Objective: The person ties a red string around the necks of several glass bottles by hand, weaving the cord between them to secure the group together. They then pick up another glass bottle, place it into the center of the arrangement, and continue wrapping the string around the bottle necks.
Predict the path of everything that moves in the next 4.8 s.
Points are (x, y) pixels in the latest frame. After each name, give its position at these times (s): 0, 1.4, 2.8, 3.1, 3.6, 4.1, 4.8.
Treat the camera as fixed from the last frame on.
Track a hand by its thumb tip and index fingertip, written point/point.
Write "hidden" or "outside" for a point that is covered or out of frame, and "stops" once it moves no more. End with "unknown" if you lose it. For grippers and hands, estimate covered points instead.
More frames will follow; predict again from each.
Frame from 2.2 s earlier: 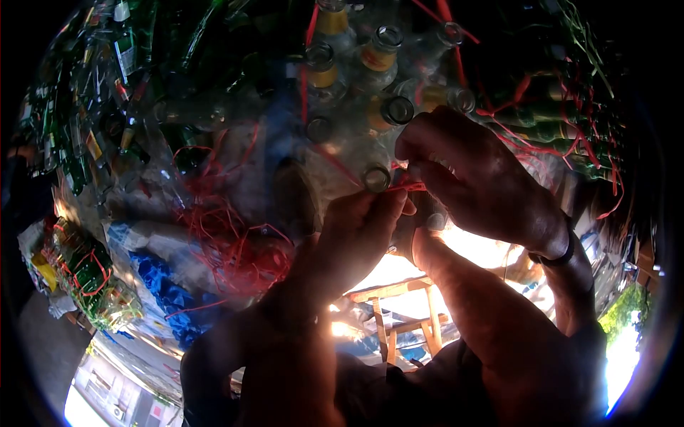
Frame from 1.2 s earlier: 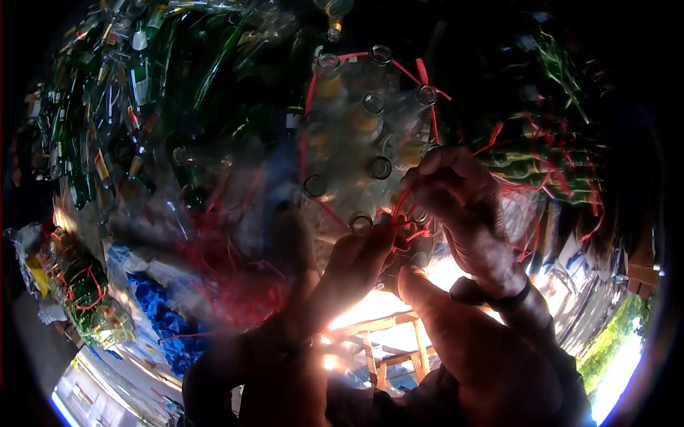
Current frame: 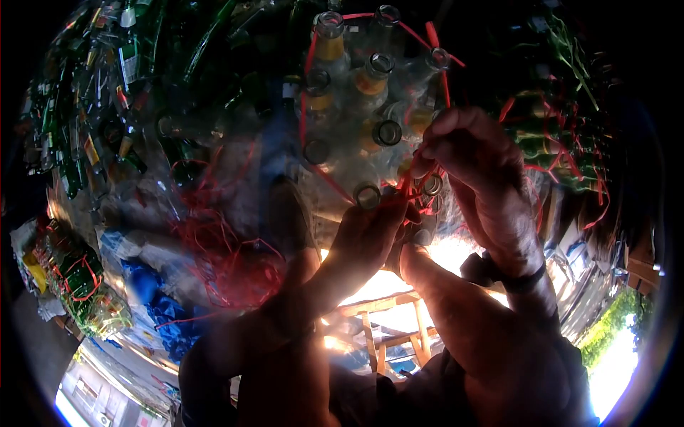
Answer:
red plastic string: (406, 187) (402, 181) (392, 188) (382, 198) (374, 205) (373, 212) (385, 192)
left hand: (403, 199)/(414, 212) (404, 202)/(418, 214) (400, 204)/(406, 225) (383, 215)/(390, 232) (372, 225)/(370, 230) (369, 247)/(361, 249) (362, 187)/(366, 186)
right hand: (438, 148)/(430, 130) (413, 152)/(407, 121) (386, 142)/(372, 120) (393, 144)/(370, 115) (400, 198)/(372, 116) (394, 182)/(370, 119) (397, 180)/(380, 127)

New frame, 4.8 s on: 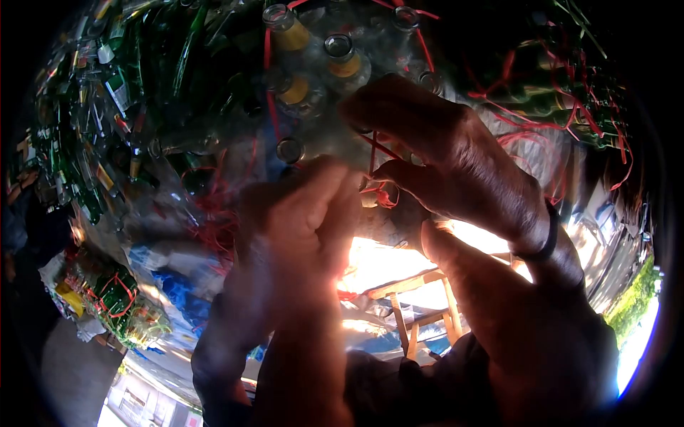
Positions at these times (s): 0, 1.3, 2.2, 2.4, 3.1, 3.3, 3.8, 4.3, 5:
red plastic string: (371, 176) (366, 175) (365, 178) (363, 178) (359, 182) (355, 197) (343, 210) (336, 201) (326, 178)
left hand: (343, 176)/(349, 173) (326, 168)/(332, 156) (322, 177)/(325, 161) (318, 185)/(325, 171) (319, 192)/(321, 185) (320, 193)/(323, 191) (318, 186)/(318, 186) (317, 174)/(319, 168) (319, 166)/(324, 168)
right hand: (388, 160)/(352, 107) (378, 160)/(340, 104) (383, 153)/(346, 102) (376, 163)/(338, 106) (369, 161)/(344, 108) (371, 158)/(341, 106) (375, 164)/(336, 107) (356, 145)/(320, 130) (351, 169)/(323, 163)

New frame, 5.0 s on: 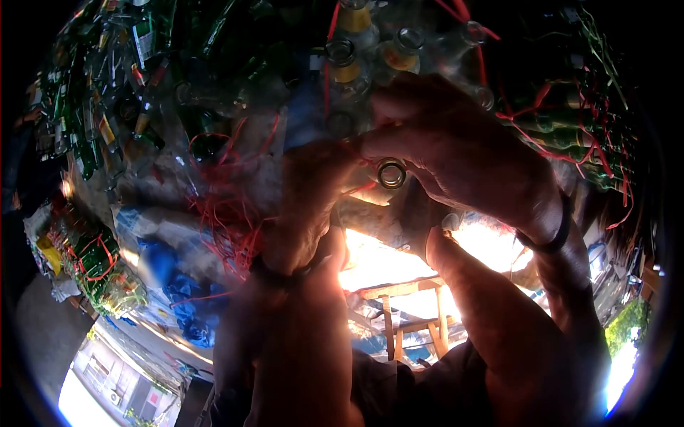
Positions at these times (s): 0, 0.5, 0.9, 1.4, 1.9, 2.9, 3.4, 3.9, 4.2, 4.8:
red plastic string: (366, 163) (375, 159) (388, 150) (397, 145) (397, 143) (389, 139) (384, 144) (378, 151) (374, 154) (402, 172)
left hand: (356, 151)/(358, 155) (366, 143)/(363, 148) (369, 151)/(368, 151) (373, 157)/(376, 160) (372, 154)/(375, 156) (363, 158)/(365, 154) (340, 152)/(336, 139) (329, 144)/(331, 102) (322, 143)/(328, 104) (364, 174)/(371, 139)
right hand: (400, 158)/(375, 146) (410, 145)/(393, 128) (425, 134)/(418, 128) (459, 116)/(470, 112) (464, 93)/(468, 91) (443, 85)/(429, 79) (461, 116)/(451, 98) (447, 172)/(453, 137) (443, 172)/(449, 135) (482, 142)/(480, 112)

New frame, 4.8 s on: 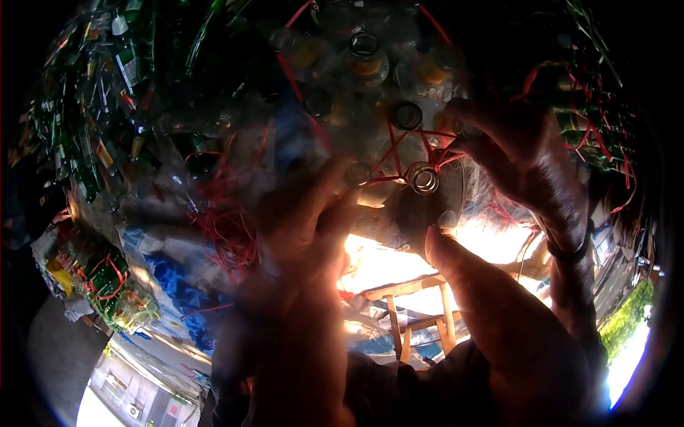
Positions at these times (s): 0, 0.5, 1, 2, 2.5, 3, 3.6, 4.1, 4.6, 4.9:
red plastic string: (379, 179) (406, 182) (402, 182) (401, 167) (395, 168) (362, 175) (355, 176) (348, 161) (350, 153) (353, 151)
left hand: (343, 185)/(344, 151) (372, 191)/(373, 159) (364, 188)/(368, 152) (365, 134)/(366, 127) (352, 147)/(358, 139) (341, 168)/(341, 167) (344, 167)/(345, 165) (334, 150)/(333, 148) (352, 142)/(348, 144) (350, 137)/(344, 136)
right hand: (464, 140)/(457, 108) (483, 132)/(472, 92) (433, 222)/(431, 180) (443, 180)/(450, 163) (441, 168)/(447, 152) (436, 186)/(431, 162) (436, 175)/(421, 142) (379, 146)/(351, 140) (380, 149)/(350, 134) (385, 158)/(357, 138)

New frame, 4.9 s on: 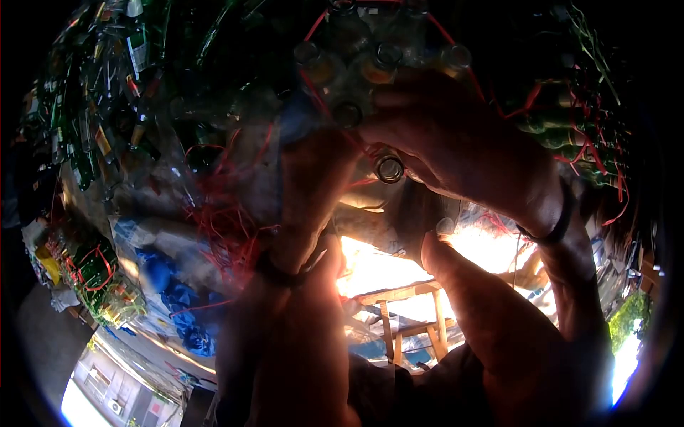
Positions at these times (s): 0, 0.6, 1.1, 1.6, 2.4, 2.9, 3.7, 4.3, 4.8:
red plastic string: (366, 152) (385, 143) (406, 140) (410, 141) (411, 135) (402, 128) (385, 136) (372, 144) (373, 144)
left hand: (361, 138)/(355, 137) (369, 143)/(369, 138) (368, 146)/(379, 143) (372, 149)/(384, 144) (381, 150)/(390, 141) (373, 149)/(380, 139) (344, 144)/(347, 139) (333, 132)/(347, 88) (329, 128)/(347, 89)
right hand: (398, 160)/(373, 138) (428, 135)/(441, 127) (461, 133)/(473, 125) (473, 128)/(477, 115) (475, 97)/(471, 91) (459, 87)/(460, 84) (435, 173)/(450, 122) (444, 180)/(456, 162) (444, 180)/(449, 154)

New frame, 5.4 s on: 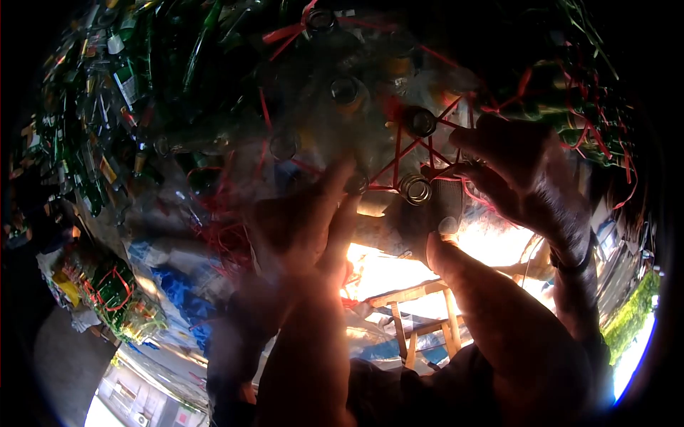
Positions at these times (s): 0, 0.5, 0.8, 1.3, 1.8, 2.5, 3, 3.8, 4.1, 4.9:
bundle of clear glass bottles: (361, 109) (363, 119) (363, 117) (361, 115) (360, 116) (360, 116) (359, 117) (351, 121) (352, 121) (343, 118)
red plastic string: (376, 188) (390, 196) (389, 191) (386, 186) (372, 189) (364, 188) (362, 194) (351, 208) stops
left hand: (335, 192)/(338, 158) (358, 201)/(365, 163) (349, 200)/(364, 169) (376, 170)/(390, 153) (362, 152)/(364, 151) (343, 146)/(344, 138) (324, 172)/(325, 157) (325, 198)/(326, 189) (328, 199)/(330, 194) (331, 196)/(333, 191)
right hand: (468, 170)/(462, 134) (456, 193)/(457, 146) (427, 202)/(436, 194) (420, 205)/(414, 181) (405, 208)/(410, 185) (406, 208)/(398, 179) (411, 208)/(394, 177) (406, 210)/(400, 180) (411, 212)/(398, 183) (394, 208)/(382, 183)

